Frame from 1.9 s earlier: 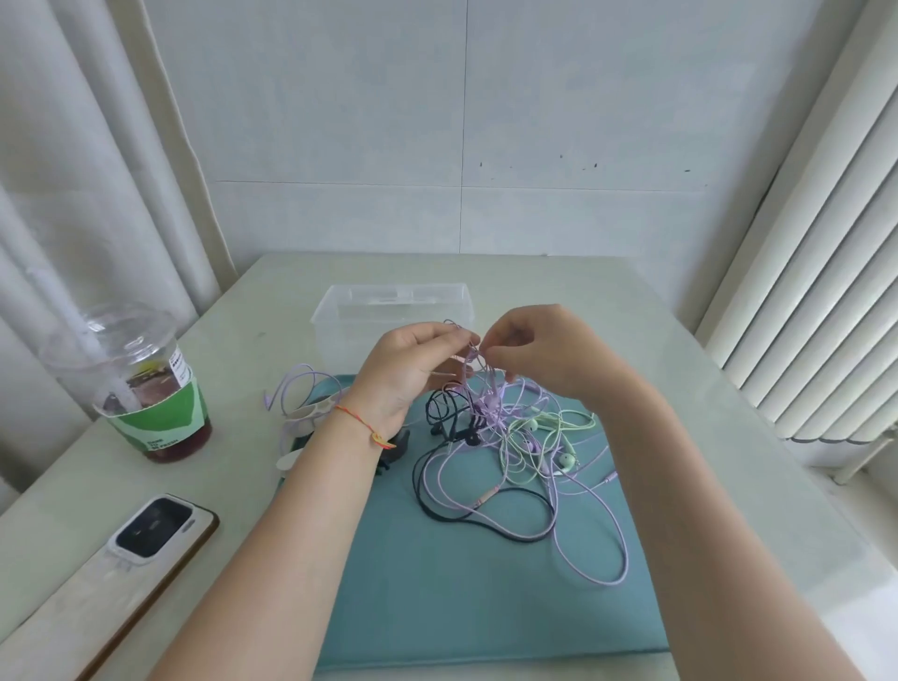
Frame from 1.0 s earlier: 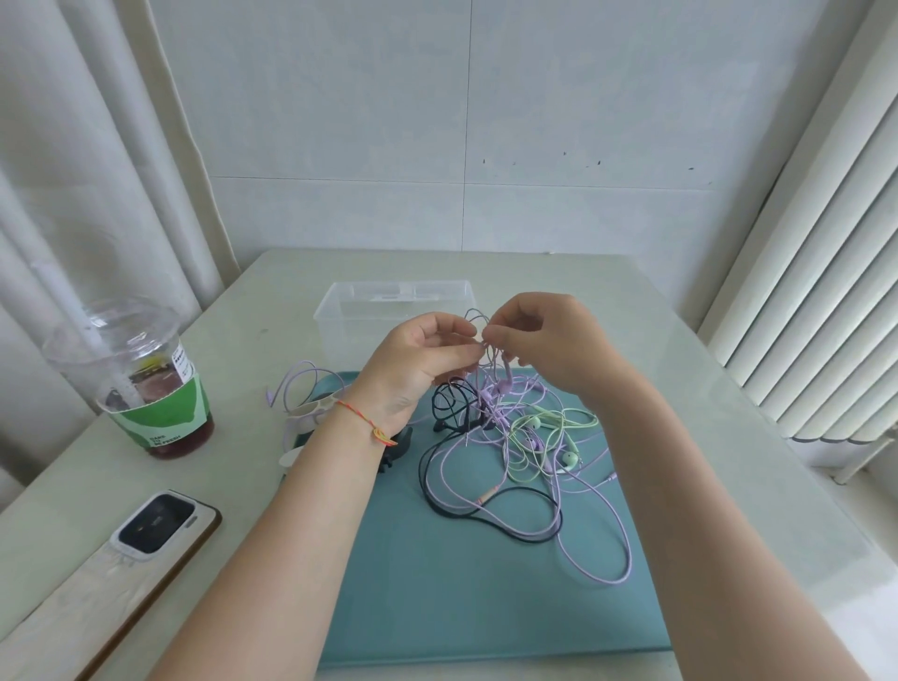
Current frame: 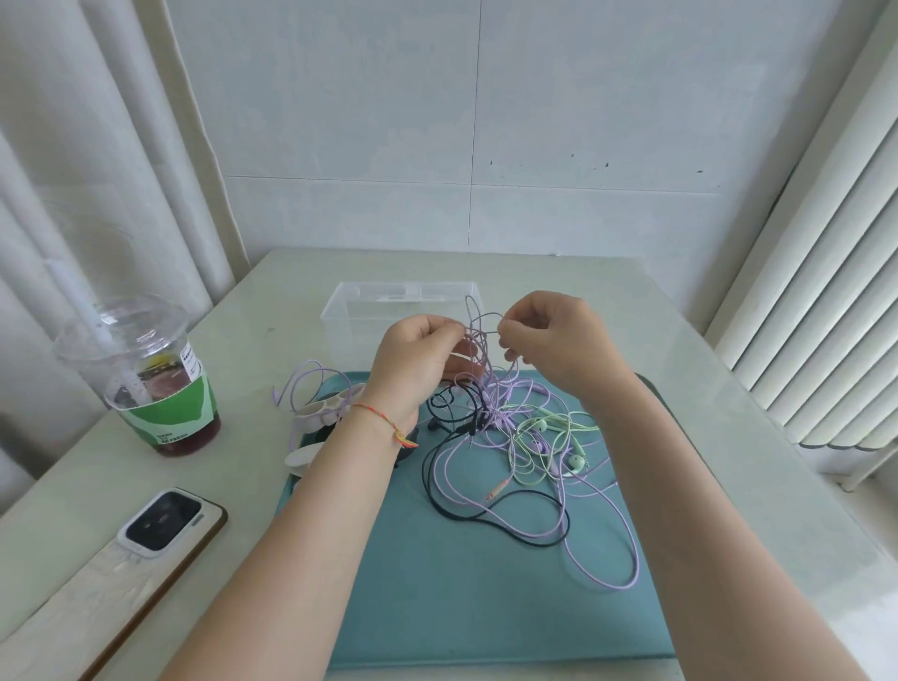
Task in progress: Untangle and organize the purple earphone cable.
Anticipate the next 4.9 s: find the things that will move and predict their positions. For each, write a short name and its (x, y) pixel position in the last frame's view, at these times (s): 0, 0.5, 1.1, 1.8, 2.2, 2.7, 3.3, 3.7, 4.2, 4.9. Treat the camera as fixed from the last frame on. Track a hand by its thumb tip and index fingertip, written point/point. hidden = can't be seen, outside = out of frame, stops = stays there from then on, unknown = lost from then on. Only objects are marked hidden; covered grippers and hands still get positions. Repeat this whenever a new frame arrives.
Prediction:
left hand: (459, 329)/(466, 336) (472, 333)/(476, 337) (473, 345)/(476, 350) (497, 364)/(507, 371) (493, 369)/(493, 373) (500, 368)/(499, 377) (509, 377)/(497, 372) (496, 366)/(507, 364) (507, 348)/(509, 361) (486, 348)/(492, 351)
right hand: (507, 326)/(503, 331) (491, 341)/(494, 308) (494, 344)/(491, 347) (551, 288)/(547, 287) (521, 338)/(506, 311) (507, 366)/(495, 366) (526, 302)/(517, 301) (526, 320)/(514, 316) (522, 318)/(514, 314) (528, 313)/(518, 314)

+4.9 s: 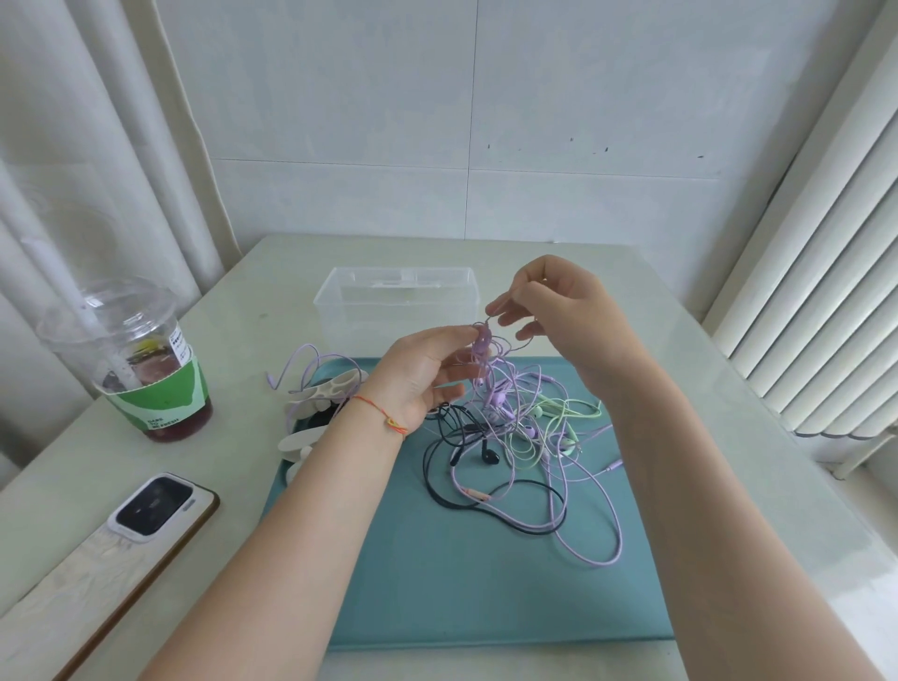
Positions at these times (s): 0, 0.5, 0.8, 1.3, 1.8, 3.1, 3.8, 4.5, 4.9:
left hand: (481, 333)/(487, 336) (489, 356)/(493, 343) (432, 349)/(455, 357) (467, 349)/(442, 362) (469, 330)/(464, 358) (475, 342)/(478, 347) (480, 338)/(472, 339) (469, 338)/(477, 344) (469, 334)/(454, 311)
right hand: (523, 297)/(513, 298) (532, 285)/(534, 288) (571, 270)/(570, 262) (537, 334)/(519, 335) (506, 330)/(488, 322) (482, 343)/(493, 346) (498, 317)/(495, 325) (499, 323)/(496, 326) (518, 339)/(510, 336)

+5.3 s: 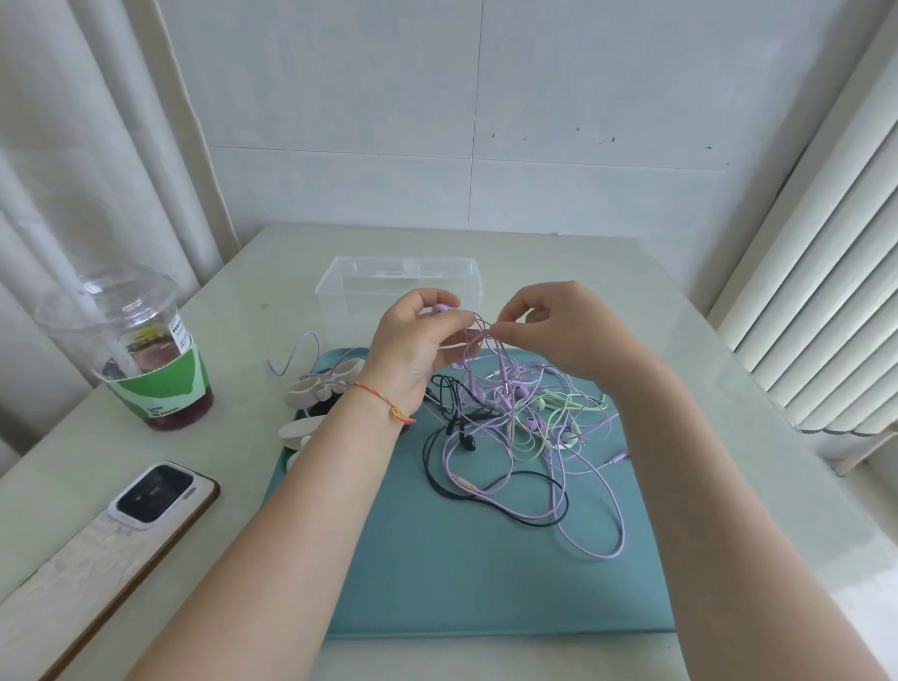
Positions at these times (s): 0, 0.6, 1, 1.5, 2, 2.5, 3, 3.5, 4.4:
left hand: (473, 322)/(462, 307) (482, 321)/(481, 312) (495, 313)/(494, 321) (502, 344)/(488, 318) (495, 336)/(480, 323) (493, 317)/(491, 315) (495, 320)/(495, 316) (483, 317)/(484, 316) (486, 306)/(493, 306)
right hand: (487, 324)/(501, 333) (506, 309)/(507, 317) (505, 301)/(510, 312) (518, 283)/(519, 292) (529, 273)/(523, 282) (535, 292)/(519, 290) (508, 312)/(508, 313) (529, 294)/(527, 284) (515, 282)/(513, 303)

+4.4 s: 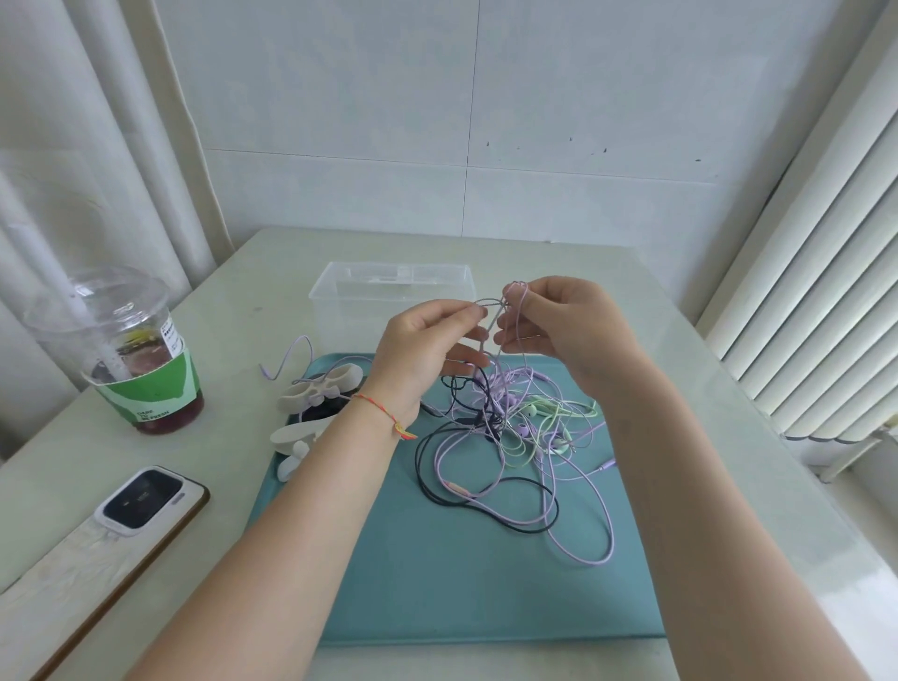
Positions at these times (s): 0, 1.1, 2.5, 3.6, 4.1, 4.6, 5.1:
tangled purple earphone cable: (505, 376) (501, 374) (491, 380) (482, 376) (479, 374) (476, 378) (482, 384)
left hand: (478, 313)/(485, 314) (444, 337)/(467, 329) (460, 318)/(464, 320) (469, 330)/(480, 315) (458, 297)/(462, 315) (464, 297)/(467, 311) (480, 313)/(476, 322)
right hand: (507, 290)/(506, 310) (524, 295)/(517, 299) (493, 316)/(499, 299) (506, 302)/(499, 291) (510, 303)/(503, 293) (489, 291)/(499, 299) (512, 274)/(501, 294)

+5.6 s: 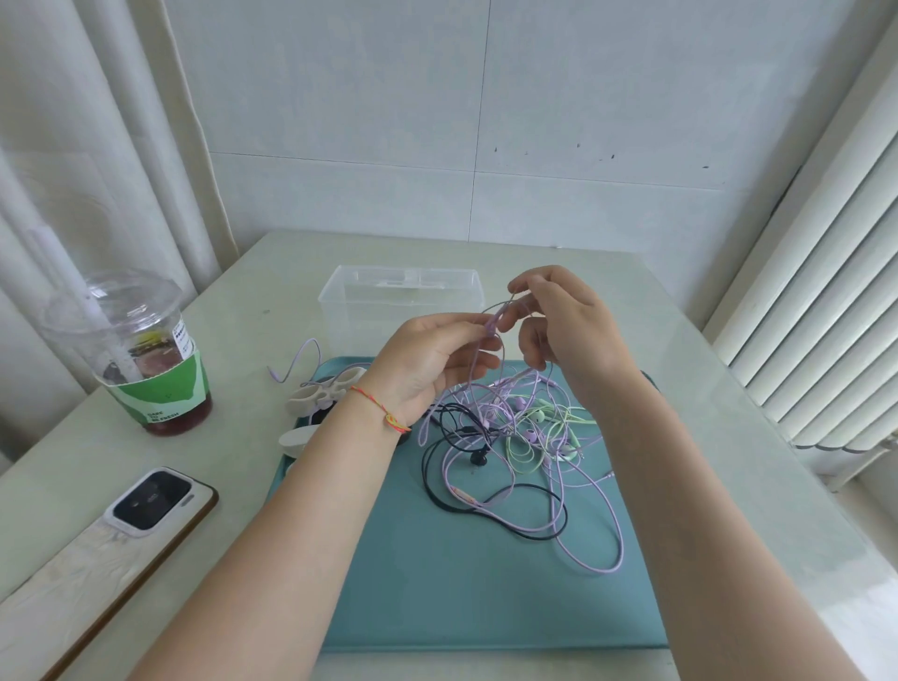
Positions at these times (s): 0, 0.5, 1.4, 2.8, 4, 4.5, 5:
tangled purple earphone cable: (492, 390) (493, 384) (490, 384) (494, 384) (538, 378) (513, 384) (511, 394)
left hand: (490, 332)/(500, 329) (484, 320)/(499, 314) (465, 330)/(480, 330) (431, 346)/(451, 325) (536, 326)/(543, 343) (538, 264)/(530, 274) (546, 325)/(541, 350)
right hand: (534, 288)/(512, 294) (513, 305)/(510, 317) (519, 300)/(518, 303) (605, 265)/(608, 264) (642, 275)/(638, 262) (585, 230)/(564, 259) (618, 202)/(612, 234)

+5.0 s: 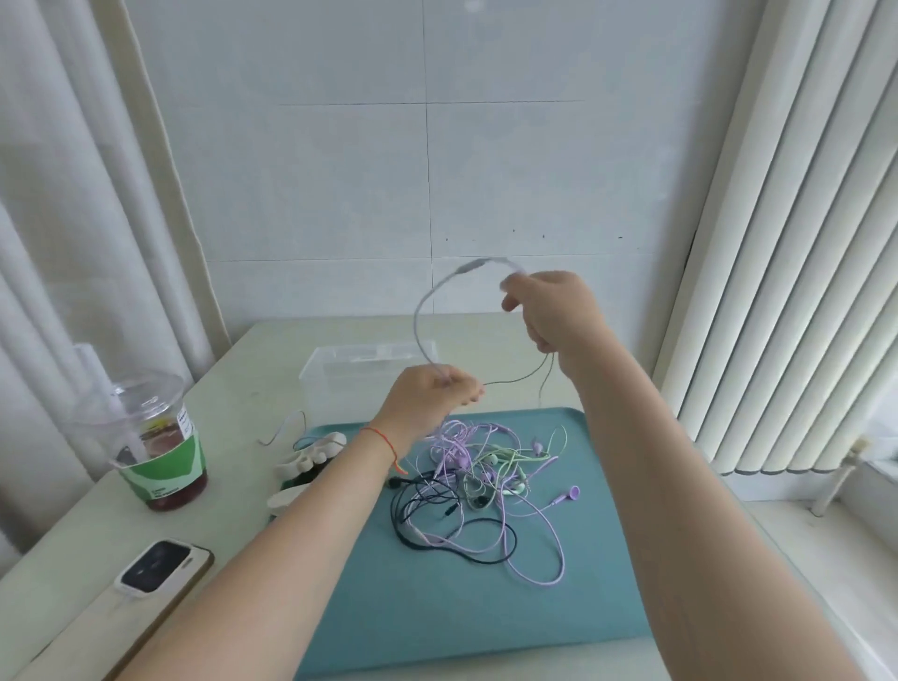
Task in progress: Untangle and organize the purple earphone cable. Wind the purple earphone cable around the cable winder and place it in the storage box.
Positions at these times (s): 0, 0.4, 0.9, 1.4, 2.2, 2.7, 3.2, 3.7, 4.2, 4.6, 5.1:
tangled purple earphone cable: (453, 438) (413, 388) (447, 415) (455, 421) (442, 423) (437, 421) (451, 430) (449, 432) (452, 438) (452, 432) (460, 438)
left hand: (478, 380)/(475, 401) (397, 247)/(388, 278) (424, 346)/(422, 371) (455, 332)/(446, 361) (456, 331)/(461, 361) (438, 345)/(434, 371) (466, 355)/(477, 367) (442, 392)/(453, 399) (458, 390)/(457, 407) (446, 392)/(453, 405) (460, 389)/(461, 408)
right hand: (510, 286)/(508, 310) (536, 346)/(521, 367) (536, 285)/(523, 283) (533, 268)/(490, 300) (549, 412)/(545, 375) (503, 320)/(497, 328) (479, 356)/(455, 340) (549, 331)/(532, 327) (460, 381)/(443, 379) (555, 319)/(540, 313) (477, 383)/(462, 385)

